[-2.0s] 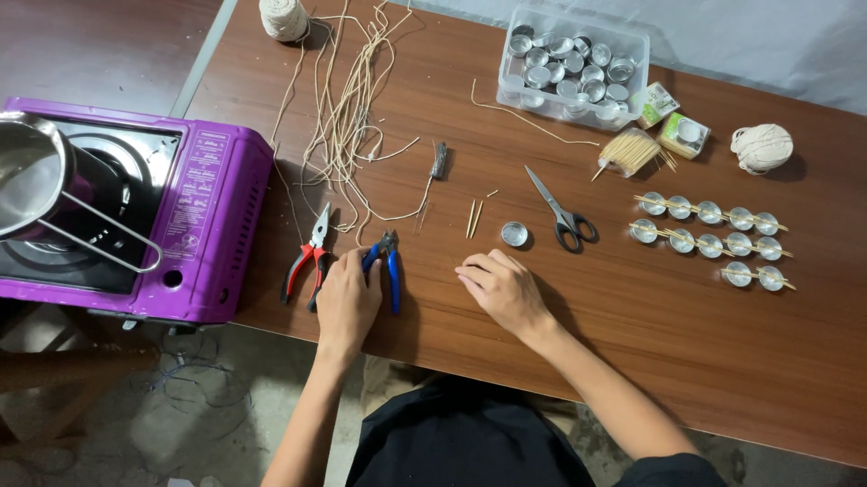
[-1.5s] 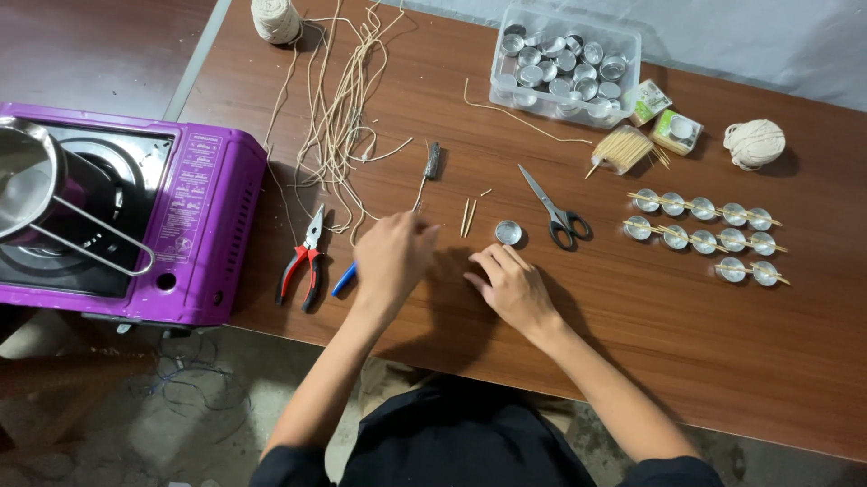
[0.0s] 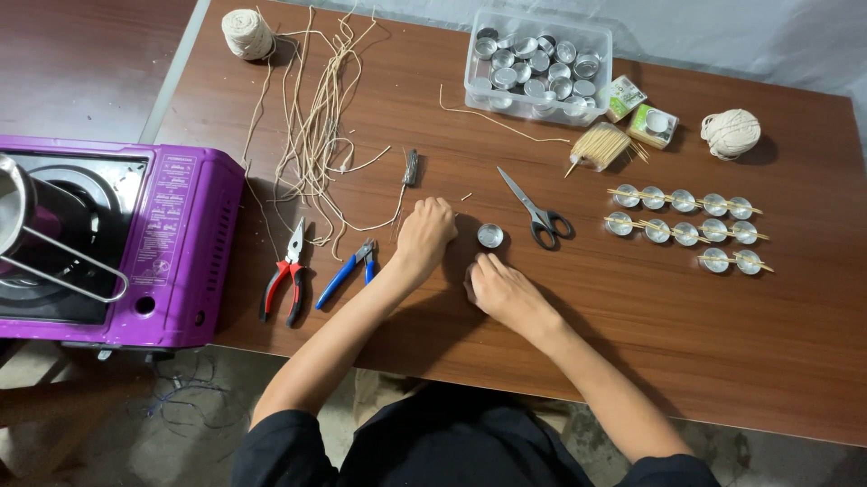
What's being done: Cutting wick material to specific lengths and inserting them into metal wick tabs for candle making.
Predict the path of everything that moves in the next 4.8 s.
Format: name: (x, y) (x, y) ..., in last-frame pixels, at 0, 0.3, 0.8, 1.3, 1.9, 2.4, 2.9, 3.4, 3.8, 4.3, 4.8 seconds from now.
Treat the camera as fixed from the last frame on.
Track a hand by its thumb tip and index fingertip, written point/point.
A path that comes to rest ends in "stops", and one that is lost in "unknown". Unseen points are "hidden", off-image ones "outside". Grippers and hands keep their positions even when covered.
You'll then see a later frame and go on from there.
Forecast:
pair of wooden toothpicks: hidden (451, 208) (449, 202) (468, 223) (473, 225) (466, 219) (473, 223) (474, 226) (471, 219) stops
left hand: (447, 223)/(436, 217) (458, 207)/(454, 202) (453, 193)/(457, 183) (474, 218)/(478, 204) (479, 225)/(481, 206) (473, 214)/(474, 196) (483, 221)/(480, 197) (482, 223)/(478, 197) (474, 213)/(463, 188) stops
right hand: (479, 292)/(481, 281) (485, 295)/(494, 280) (483, 290)/(493, 285) (493, 249)/(503, 246) (491, 238)/(493, 233) (480, 245)/(481, 233) (484, 217)/(483, 202) (478, 216)/(480, 210) (464, 227)/(469, 211) (462, 230)/(461, 225) (462, 233)/(464, 227)

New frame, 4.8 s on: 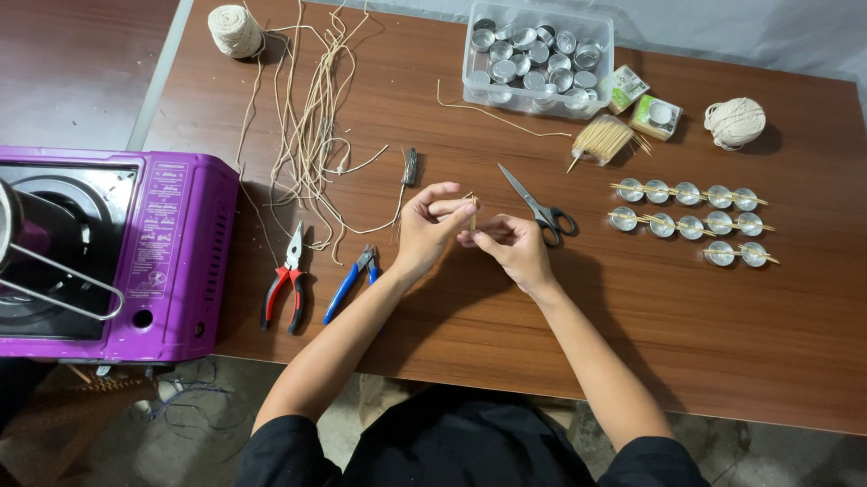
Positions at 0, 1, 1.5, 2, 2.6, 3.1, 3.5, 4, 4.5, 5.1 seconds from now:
pair of wooden toothpicks: (473, 216) (435, 192) (436, 194) (427, 187) (454, 211) (478, 236) stops
left hand: (475, 208)/(462, 186) (445, 191)/(443, 177) (447, 191)/(441, 173) (439, 184)/(430, 169) (463, 211)/(459, 188) (487, 241)/(488, 225) (487, 243)/(488, 225) (490, 239)/(490, 223) (490, 236)/(490, 223) (498, 241)/(500, 228)
right hand: (467, 234)/(469, 227) (432, 277)/(434, 269) (447, 279)/(456, 271) (455, 281)/(462, 275) (512, 227)/(515, 232) (505, 236)/(510, 238) (511, 234)/(515, 235) (508, 234)/(514, 238) (505, 236)/(512, 243) (496, 232)/(493, 221)

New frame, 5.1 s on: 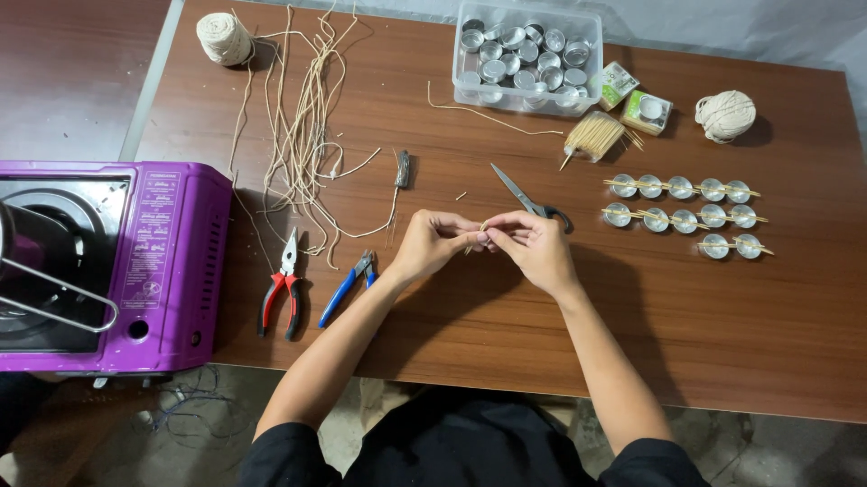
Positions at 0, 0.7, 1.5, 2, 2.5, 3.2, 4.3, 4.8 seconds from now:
pair of wooden toothpicks: (475, 238) (475, 231) (486, 224) stops

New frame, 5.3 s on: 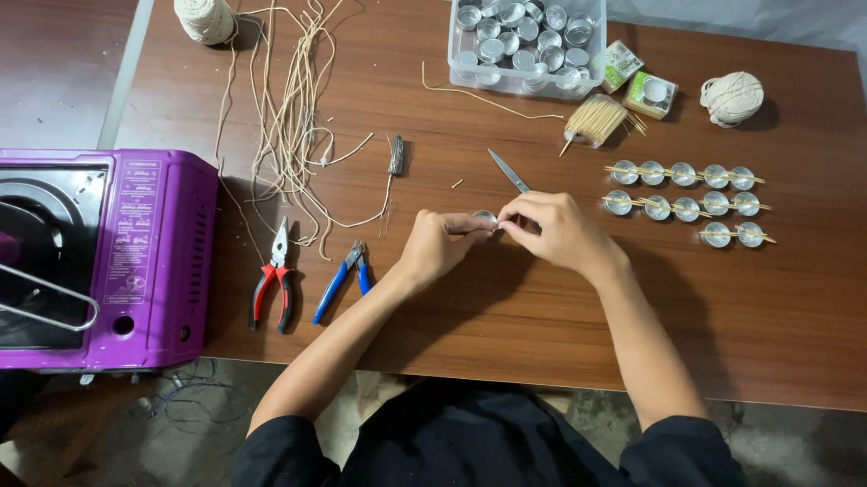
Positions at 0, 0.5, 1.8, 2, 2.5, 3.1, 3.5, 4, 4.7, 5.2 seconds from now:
pair of wooden toothpicks: (488, 230) (493, 235) (472, 210) (474, 214) (476, 219) (481, 203) (482, 207) (481, 226) (488, 219) (489, 237)
left hand: (487, 234)/(496, 223) (495, 244)/(486, 226) (486, 212)/(481, 204) (484, 220)/(475, 214) (479, 224)/(469, 220) (481, 208)/(472, 203) (479, 212)/(474, 207) (479, 237)/(480, 229) (492, 229)/(488, 214) (490, 246)/(486, 238)
right hand: (504, 224)/(503, 221) (505, 230)/(502, 229) (496, 210)/(491, 208) (492, 213)/(488, 213) (487, 218)/(482, 227) (487, 214)/(487, 211) (493, 208)/(493, 212) (493, 226)/(491, 220) (497, 219)/(492, 220) (499, 234)/(493, 236)

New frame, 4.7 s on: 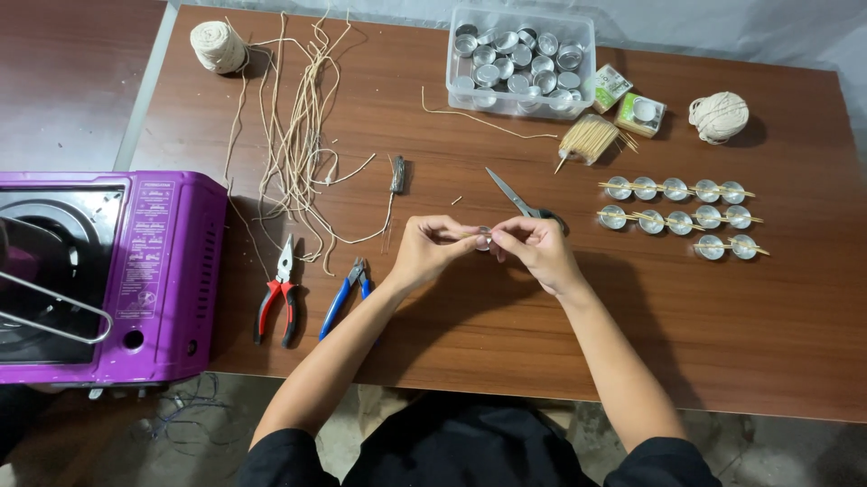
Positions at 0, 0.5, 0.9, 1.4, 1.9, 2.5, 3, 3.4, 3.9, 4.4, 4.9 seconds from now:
pair of wooden toothpicks: (485, 234) (486, 251) (486, 230) (484, 226) (481, 221) (477, 223) (505, 199) (498, 210) (499, 228) (495, 232) (433, 183)
red-handled needle-nose pliers: (282, 285) (282, 285) (282, 285) (282, 285) (280, 285) (304, 248) (486, 196) (486, 202) (486, 216) (512, 219) (495, 233)
left hand: (489, 243)/(484, 229) (487, 260)/(483, 251) (487, 231)/(482, 227) (484, 228)/(480, 224) (317, 305)/(264, 284) (320, 274)/(285, 218) (484, 206)/(473, 178) (491, 204)/(495, 205) (498, 228)/(503, 227) (488, 230)/(497, 230) (429, 181)/(432, 175)
right hand: (493, 234)/(489, 234) (496, 248)/(490, 250) (493, 229)/(489, 231) (498, 221)/(492, 223) (500, 224)/(496, 223) (492, 226)/(488, 230) (522, 209)/(519, 219) (510, 214)/(509, 221) (490, 247)/(489, 217) (508, 225)/(509, 205) (493, 235)/(498, 234)

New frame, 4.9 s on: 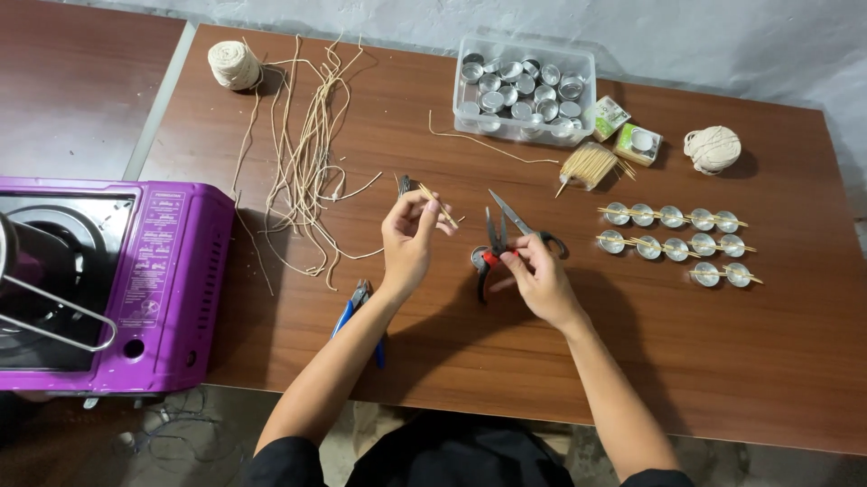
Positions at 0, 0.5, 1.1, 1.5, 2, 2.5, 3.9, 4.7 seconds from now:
pair of wooden toothpicks: (438, 204) (438, 198) (451, 210) (462, 216) (471, 224) (466, 225) (461, 217) (460, 215)
left hand: (434, 202)/(437, 196) (435, 197)/(434, 200) (446, 208)/(441, 212) (458, 212)/(450, 215) (472, 224)/(461, 229) (476, 226)/(465, 232) (459, 218)/(447, 227) (461, 215)/(454, 222)
right hand: (495, 256)/(500, 256) (485, 262)/(495, 240) (491, 258)/(504, 261) (484, 262)/(500, 264) (490, 268)/(507, 269) (483, 265)/(513, 262) (491, 258)/(501, 273) (491, 267)/(502, 272)

